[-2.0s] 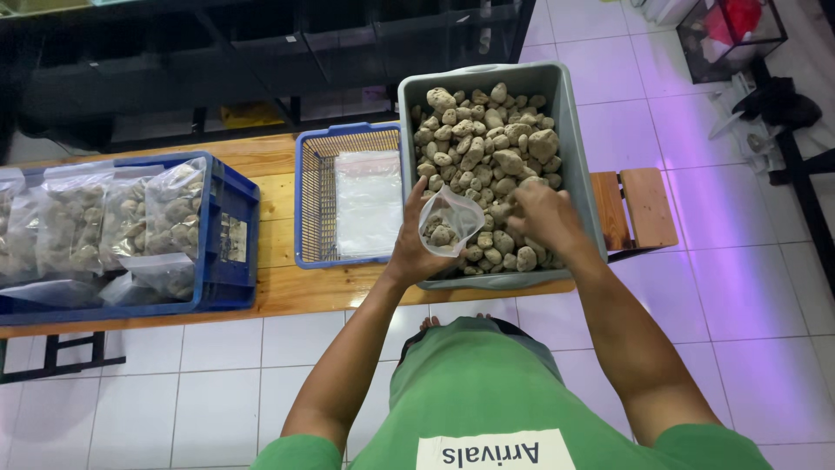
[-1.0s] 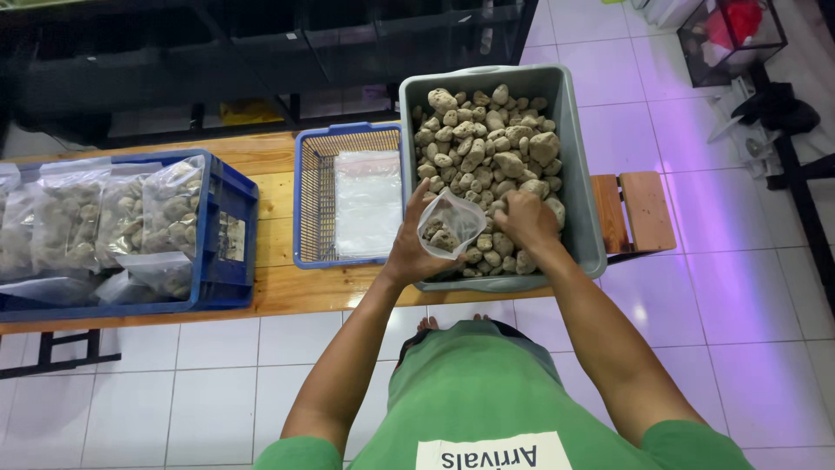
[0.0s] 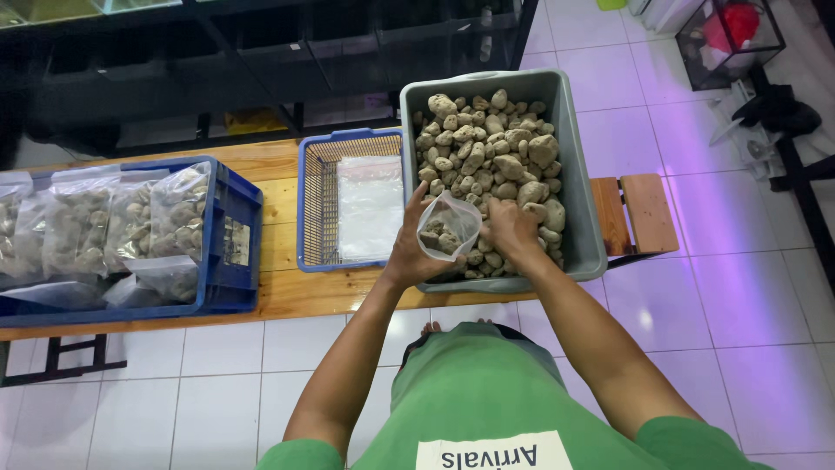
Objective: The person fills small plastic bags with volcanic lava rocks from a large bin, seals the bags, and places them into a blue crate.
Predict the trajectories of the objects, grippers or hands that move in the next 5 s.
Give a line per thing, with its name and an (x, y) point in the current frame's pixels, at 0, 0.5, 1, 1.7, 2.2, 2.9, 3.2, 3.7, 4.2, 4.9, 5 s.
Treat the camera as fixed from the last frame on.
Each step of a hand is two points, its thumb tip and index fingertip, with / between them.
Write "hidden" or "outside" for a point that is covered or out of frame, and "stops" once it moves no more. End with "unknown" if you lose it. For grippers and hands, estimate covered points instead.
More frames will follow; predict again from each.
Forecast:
right hand: (481, 226)/(494, 216) (462, 204)/(470, 174) (482, 229)/(477, 216) (468, 204)/(467, 178) (475, 205)/(470, 194) (460, 197)/(455, 177) (474, 185)/(484, 184) (474, 174)/(474, 160) (482, 191)/(481, 184) (489, 179)/(492, 165) (479, 190)/(480, 172)

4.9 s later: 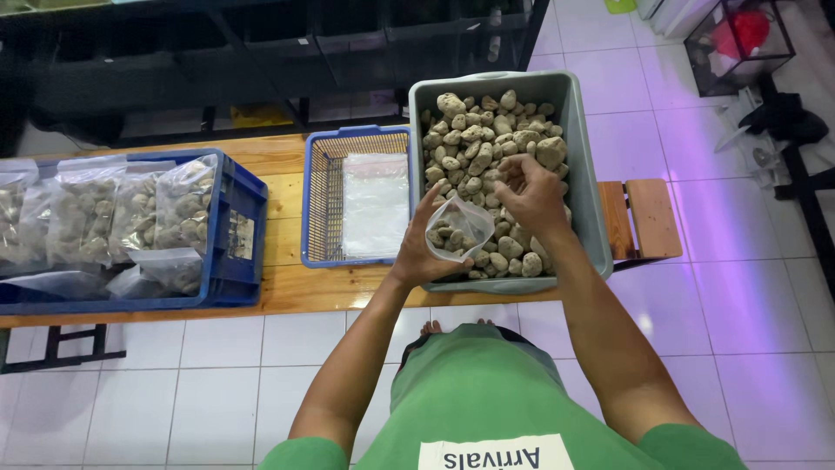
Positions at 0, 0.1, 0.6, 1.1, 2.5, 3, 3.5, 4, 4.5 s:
right hand: (498, 180)/(502, 166) (488, 191)/(490, 173) (492, 205)/(492, 198) (498, 173)/(495, 162) (489, 182)/(490, 164) (498, 215)/(498, 211) (500, 191)/(505, 186) (482, 223)/(476, 198) (495, 219)/(487, 198)

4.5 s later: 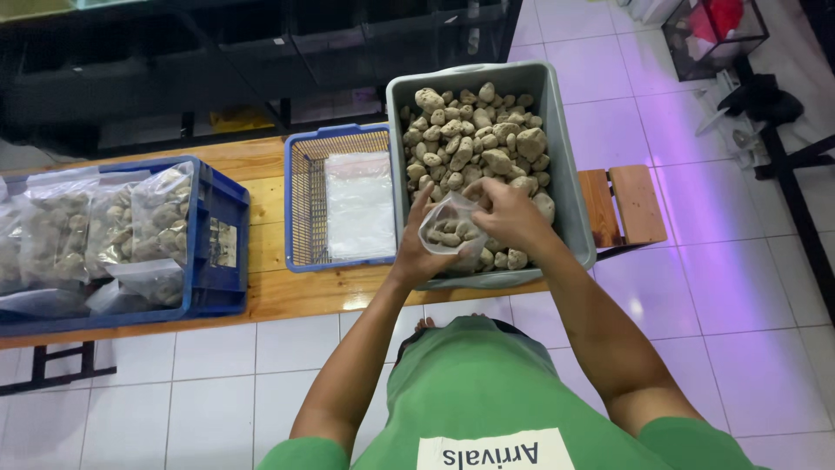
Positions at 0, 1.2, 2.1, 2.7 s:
left hand: (471, 251)/(429, 184) (483, 267)/(439, 178) (480, 259)/(435, 179) (476, 257)/(430, 181)
right hand: (476, 214)/(466, 194) (468, 208)/(471, 184) (505, 198)/(517, 177) (500, 197)/(493, 191)

